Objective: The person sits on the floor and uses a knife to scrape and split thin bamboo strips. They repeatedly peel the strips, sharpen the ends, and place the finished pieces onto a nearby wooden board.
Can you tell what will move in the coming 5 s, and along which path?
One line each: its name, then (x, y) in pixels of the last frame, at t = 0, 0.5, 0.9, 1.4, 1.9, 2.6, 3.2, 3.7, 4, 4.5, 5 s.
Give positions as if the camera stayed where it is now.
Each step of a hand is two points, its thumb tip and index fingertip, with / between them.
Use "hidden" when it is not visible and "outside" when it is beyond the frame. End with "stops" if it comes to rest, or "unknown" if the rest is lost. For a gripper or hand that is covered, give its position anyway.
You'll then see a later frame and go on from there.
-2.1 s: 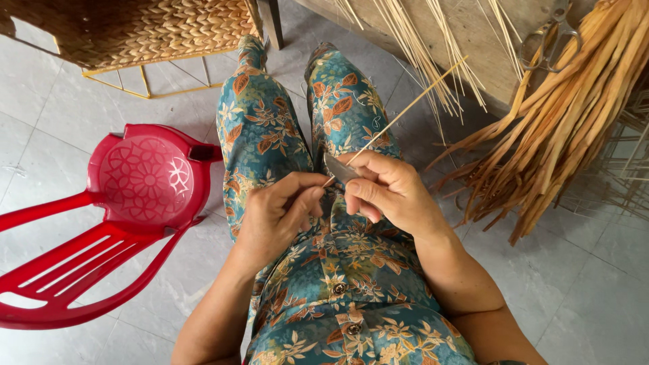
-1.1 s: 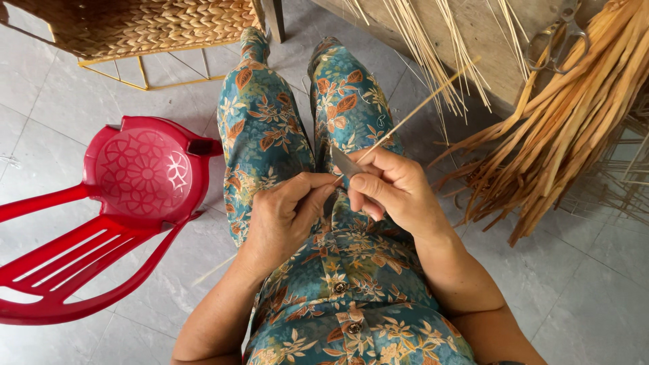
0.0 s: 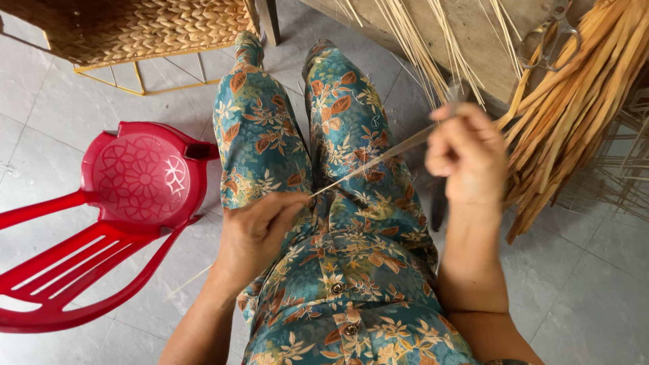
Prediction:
knife with black handle: (449, 147) (371, 170) (402, 144) (482, 147) (381, 144) (470, 67) (487, 30) (523, 29) (518, 14) (535, 9) outside
thin bamboo strip: (312, 196) (338, 180) (338, 183) (300, 181) (266, 25) (446, 44) (468, 19) hidden hidden hidden hidden
left hand: (296, 204)/(301, 197) (324, 192)/(326, 183) (324, 194)/(328, 185) (290, 193)/(297, 182) outside (274, 8)/outside (274, 8)/(279, 2) (286, 1)/outside outside stops
right hand: (453, 123)/(438, 119) (374, 173)/(361, 149) (403, 144)/(387, 138) (499, 102)/(487, 90) (356, 150)/(341, 129) (446, 29)/(444, 32) (461, 1)/(462, 4) outside/(511, 5) (496, 9)/(507, 6) (508, 3)/outside outside

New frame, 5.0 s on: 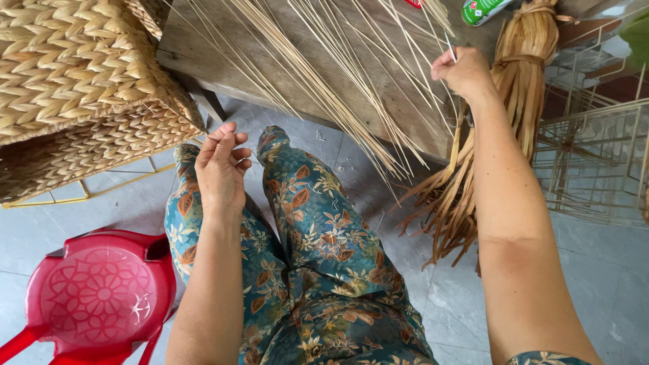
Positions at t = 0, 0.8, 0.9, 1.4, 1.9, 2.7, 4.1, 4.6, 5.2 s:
knife with black handle: (458, 71) (479, 100) (491, 121) (436, 241) (388, 254) (289, 280) (374, 182) (335, 217) (349, 171)
long thin bamboo strip: (431, 63) (450, 86) (458, 102) (413, 174) (207, 194) (242, 301) (271, 274) (298, 237) (257, 279)
left hand: (227, 133)/(233, 128) (229, 132)/(234, 127) (229, 132)/(233, 127) (280, 156)/(293, 152) (206, 188)/(218, 161) (210, 339)/(233, 330) (233, 326)/(243, 316) (272, 283)/(275, 271) (255, 290)/(263, 278)
right hand: (434, 72)/(434, 69) (453, 103)/(452, 105) (463, 124)/(459, 125) (411, 217)/(403, 215) (331, 243)/(320, 226) (285, 286)/(264, 261) (373, 177)/(369, 175) (335, 218)/(320, 198) (352, 163)/(340, 153)

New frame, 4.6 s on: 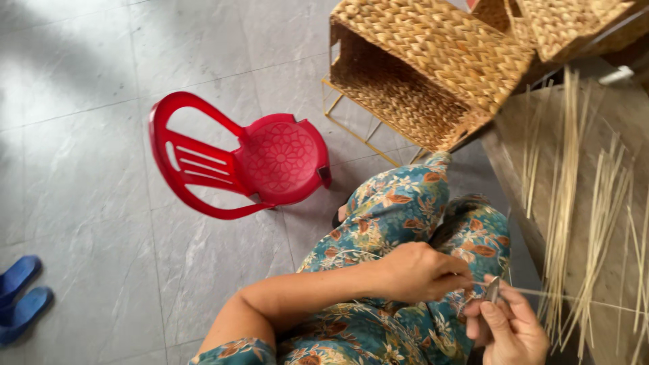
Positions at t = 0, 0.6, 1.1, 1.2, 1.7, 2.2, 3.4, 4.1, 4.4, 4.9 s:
knife with black handle: (490, 307) (517, 299) (536, 294) (532, 295) (510, 304) (479, 317) (469, 309) (513, 349) (447, 312) (476, 320)
long thin bamboo strip: (477, 283) (439, 267) (458, 280) (457, 284) (461, 266) (478, 280) (459, 280) (432, 218) (461, 187) (523, 297)
left hand: (466, 282)/(466, 280) (433, 269)/(436, 271) (446, 286)/(448, 288) (440, 287)/(442, 290) (436, 267)/(437, 273) (460, 283)/(471, 272) (446, 275)/(445, 275) (441, 201)/(444, 200) (448, 183)/(451, 176) (451, 274)/(465, 271)
right hand: (492, 308)/(495, 285) (513, 297)/(509, 281) (519, 284)/(522, 267) (534, 286)/(539, 268) (517, 316)/(526, 284) (482, 296)/(479, 276) (476, 302)/(480, 278) (536, 321)/(538, 298) (451, 310)/(450, 268) (487, 284)/(485, 262)

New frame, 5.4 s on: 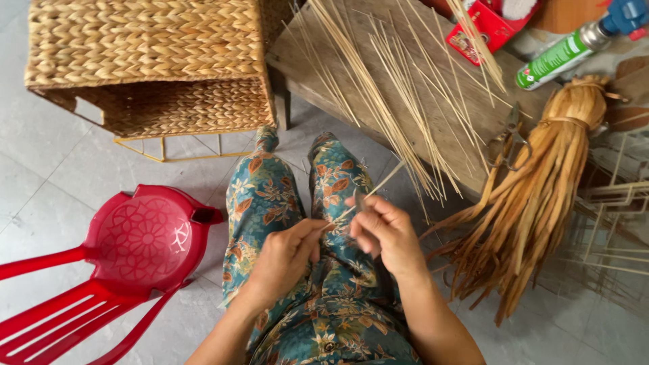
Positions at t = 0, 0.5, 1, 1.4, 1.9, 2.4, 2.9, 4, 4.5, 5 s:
knife with black handle: (367, 223) (423, 221) (452, 218) (358, 210) (417, 219) (415, 221) (451, 218) (340, 223) (406, 164) (423, 149)
long thin bamboo strip: (327, 227) (329, 219) (265, 214) (352, 206) (334, 221) (333, 226) (287, 212) (260, 155) (379, 118) (403, 119)
left hand: (317, 233)/(326, 225) (280, 241)/(288, 237) (252, 225)/(263, 219) (302, 229)/(311, 228) (276, 244)/(284, 241) (283, 249)/(291, 243) (263, 235)/(271, 230) (264, 155)/(271, 149) (304, 143)/(308, 138) (308, 146)/(315, 143)
right hand: (362, 214)/(350, 203) (427, 184)/(418, 172) (461, 179)/(458, 162) (355, 210)/(343, 201) (411, 190)/(400, 185) (411, 189)/(403, 183) (461, 180)/(458, 164) (323, 229)/(317, 214) (390, 168)/(396, 168) (406, 151)/(415, 147)

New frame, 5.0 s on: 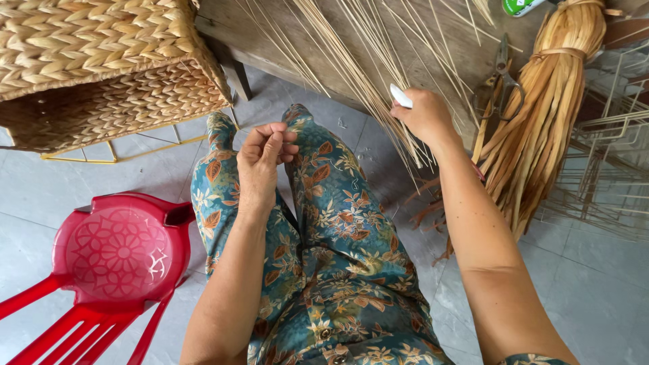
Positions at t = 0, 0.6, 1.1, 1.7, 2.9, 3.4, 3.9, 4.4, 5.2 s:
knife with black handle: (411, 105) (410, 98) (402, 96) (464, 63) (356, 212) (374, 257) (360, 262) (322, 292) (320, 288)
thicker bamboo strip: hidden hidden hidden (447, 53) (262, 154) (16, 317) (262, 235) (291, 233) (296, 228)
left hand: (277, 133)/(284, 128) (285, 130)/(292, 125) (286, 124)/(293, 120) (285, 123)/(291, 119) (218, 127)/(230, 93) (32, 313)/outside (276, 245)/(255, 221) (289, 244)/(285, 218) (282, 242)/(286, 211)
right hand: (392, 111)/(401, 104) (394, 100)/(399, 94) (387, 99)/(396, 90) (451, 61)/(465, 57) (331, 223)/(334, 217) (361, 208)/(339, 202) (368, 253)/(344, 191) (330, 296)/(305, 211) (324, 289)/(304, 212)

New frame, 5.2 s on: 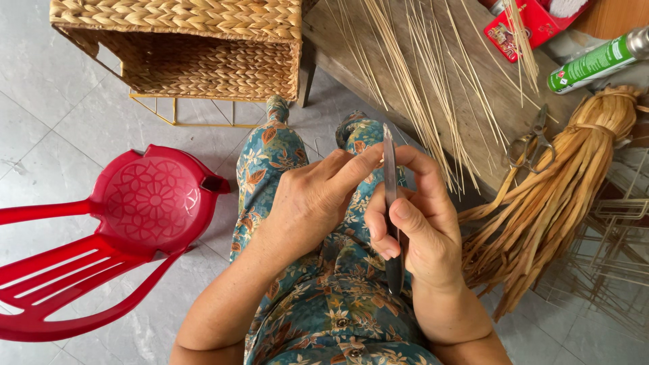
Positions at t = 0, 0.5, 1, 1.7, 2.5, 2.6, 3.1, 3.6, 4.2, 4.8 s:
knife with black handle: (391, 210) (393, 206) (391, 203) (372, 218) (358, 209) (347, 202) (403, 204) (393, 202) (388, 199) (375, 199)
thicker bamboo strip: (380, 161) (387, 165) (381, 162) (360, 159) (302, 100) (291, 105) (374, 131) (378, 147) (375, 150) (366, 145)
left hand: (350, 184)/(380, 143) (357, 188)/(385, 146) (368, 175)/(375, 151) (367, 156)/(368, 132) (273, 69)/(271, 66) (278, 72)/(272, 65) (362, 146)/(371, 124) (367, 161)/(376, 139) (358, 162)/(369, 142) (353, 152)/(358, 135)
right hand: (402, 202)/(392, 150) (404, 196)/(397, 154) (401, 190)/(392, 150) (371, 180)/(364, 153) (339, 178)/(337, 159) (339, 189)/(342, 160) (417, 200)/(399, 140) (406, 195)/(391, 140) (399, 188)/(387, 141) (381, 179)/(372, 138)

